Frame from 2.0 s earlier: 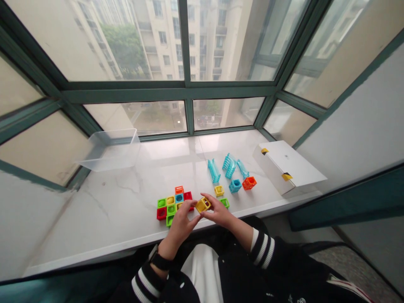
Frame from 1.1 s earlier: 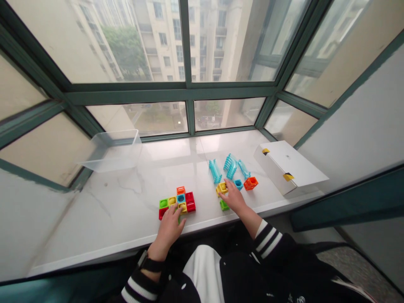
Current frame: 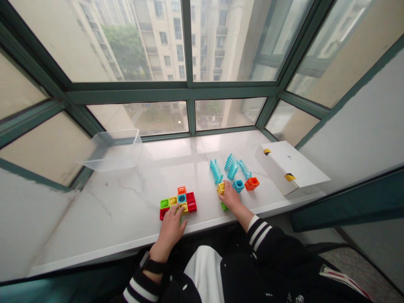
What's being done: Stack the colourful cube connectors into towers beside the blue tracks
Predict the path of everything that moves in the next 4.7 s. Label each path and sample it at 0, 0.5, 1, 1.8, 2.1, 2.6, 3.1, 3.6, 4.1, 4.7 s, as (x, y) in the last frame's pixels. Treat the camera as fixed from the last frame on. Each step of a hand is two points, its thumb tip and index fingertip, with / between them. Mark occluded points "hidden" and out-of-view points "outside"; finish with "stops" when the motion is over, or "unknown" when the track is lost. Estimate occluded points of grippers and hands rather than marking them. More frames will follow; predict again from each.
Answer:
left hand: (183, 220)/(184, 209) (183, 219)/(184, 208) (183, 220)/(184, 208) (183, 220)/(183, 208) (183, 221)/(184, 208) (177, 218)/(179, 206) (162, 222)/(164, 211) (184, 212)/(189, 200) (186, 212)/(190, 201) (196, 210)/(193, 197)
right hand: (221, 193)/(224, 181) (221, 193)/(224, 181) (221, 193)/(224, 180) (221, 193)/(225, 179) (221, 195)/(227, 178) (213, 201)/(208, 193) (206, 212)/(200, 208) (199, 215)/(192, 206) (201, 211)/(198, 210) (201, 207)/(201, 195)

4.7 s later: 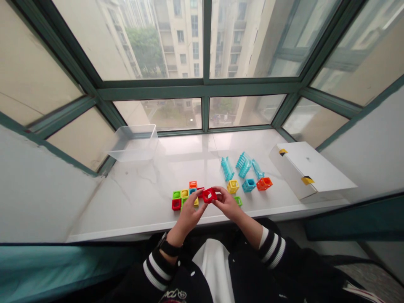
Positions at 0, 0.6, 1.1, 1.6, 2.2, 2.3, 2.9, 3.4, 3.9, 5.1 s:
red cube connector: (209, 195) (212, 196) (220, 197) (259, 196) (253, 199) stops
left hand: (206, 203)/(204, 190) (209, 203)/(206, 189) (217, 206)/(216, 193) (189, 204)/(189, 196) (182, 207)/(182, 199) (182, 207)/(182, 200) (182, 207)/(182, 200) (181, 208)/(181, 201) (177, 209)/(177, 199) (175, 213)/(173, 213)
right hand: (211, 200)/(211, 189) (212, 203)/(212, 189) (217, 207)/(218, 188) (255, 201)/(257, 189) (250, 203)/(252, 193) (250, 203)/(252, 193) (250, 203)/(253, 193) (256, 200)/(260, 192) (233, 199)/(230, 199) (183, 219)/(180, 199)

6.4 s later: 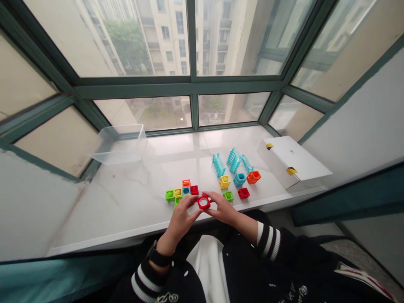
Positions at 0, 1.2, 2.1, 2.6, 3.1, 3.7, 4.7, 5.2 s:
red cube connector: (204, 202) (248, 190) stops
green cube connector: (179, 211) (179, 211) (179, 211) (179, 211) (179, 211) (179, 210) (193, 206) (203, 194)
left hand: (202, 209)/(199, 197) (187, 206)/(186, 200) (183, 207)/(183, 201) (182, 207)/(182, 201) (176, 209)/(176, 201) (182, 211)/(176, 202) (189, 208)/(187, 196) (202, 199)/(199, 192)
right hand: (203, 210)/(201, 193) (243, 196)/(247, 185) (241, 196)/(244, 188) (241, 196)/(244, 187) (253, 196)/(252, 183) (231, 191)/(224, 185) (199, 207)/(195, 196) (204, 202)/(208, 193)

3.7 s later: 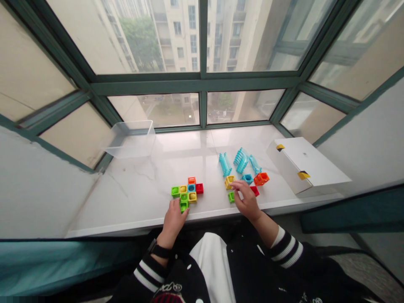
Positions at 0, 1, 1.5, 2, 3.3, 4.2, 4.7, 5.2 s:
green cube connector: (184, 206) (197, 204) (208, 193) (217, 195) (234, 193) stops
left hand: (186, 207)/(181, 198) (193, 205)/(191, 193) (207, 197)/(203, 190) (217, 201)/(214, 190) (230, 202)/(230, 193) (230, 202)/(229, 193) (212, 199)/(213, 194) (182, 195)/(180, 188)
right hand: (237, 191)/(230, 185) (204, 205)/(200, 194) (208, 201)/(212, 192) (221, 200)/(217, 186) (239, 197)/(233, 189) (237, 198)/(231, 190) (238, 198)/(232, 190) (223, 198)/(218, 194)

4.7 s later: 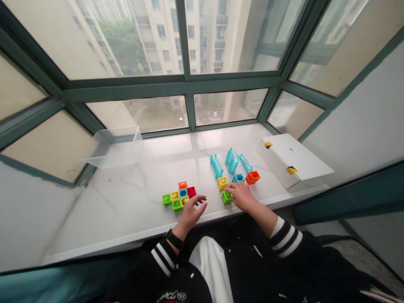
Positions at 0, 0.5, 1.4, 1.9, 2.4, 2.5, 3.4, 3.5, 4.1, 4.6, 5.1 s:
green cube connector: (167, 199) (167, 199) (178, 206) (165, 197) (195, 195) (199, 195) (233, 180) (234, 182) (231, 190) stops
cluster of joined colourful cubes: (183, 194) (183, 194) (195, 197) (196, 201) stops
left hand: (206, 204)/(206, 199) (174, 203)/(172, 195) (176, 208)/(176, 201) (163, 203)/(158, 195) (191, 201)/(190, 192) (196, 201)/(194, 191) (227, 203)/(225, 207) (226, 205)/(225, 208) (219, 192)/(216, 193) (227, 203)/(224, 190) (226, 203)/(225, 193)
right hand: (232, 199)/(225, 192) (215, 202)/(210, 198) (198, 215)/(188, 204) (192, 217)/(185, 197) (199, 201)/(195, 188) (202, 200)/(198, 188) (234, 185)/(234, 176) (236, 186)/(235, 177) (234, 192)/(232, 185) (235, 194)/(231, 187) (234, 195)/(229, 188)

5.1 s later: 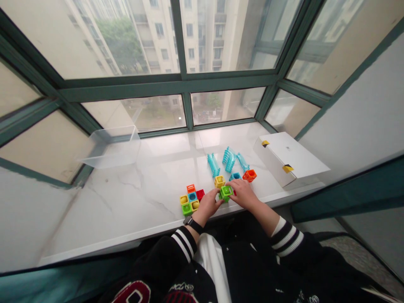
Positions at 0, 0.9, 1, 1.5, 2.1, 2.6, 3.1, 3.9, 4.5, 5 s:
yellow cube connector: (184, 200) (184, 200) (184, 200) (184, 201) (184, 200) (172, 198) (180, 192) (205, 193) (233, 173) (231, 173)
left hand: (222, 201)/(222, 191) (189, 187)/(188, 180) (178, 188)/(177, 182) (181, 206)/(186, 199) (180, 208)/(184, 204) (172, 203)/(169, 204) (179, 200)/(176, 198) (204, 200)/(200, 196) (210, 196)/(209, 190) (218, 186)/(215, 175)
right hand: (230, 194)/(226, 187) (228, 195)/(224, 182) (227, 192)/(223, 181) (194, 213)/(186, 205) (195, 212)/(188, 206) (195, 212)/(188, 207) (188, 200)/(186, 185) (209, 197)/(202, 183) (237, 179)/(234, 167) (236, 178)/(228, 168)

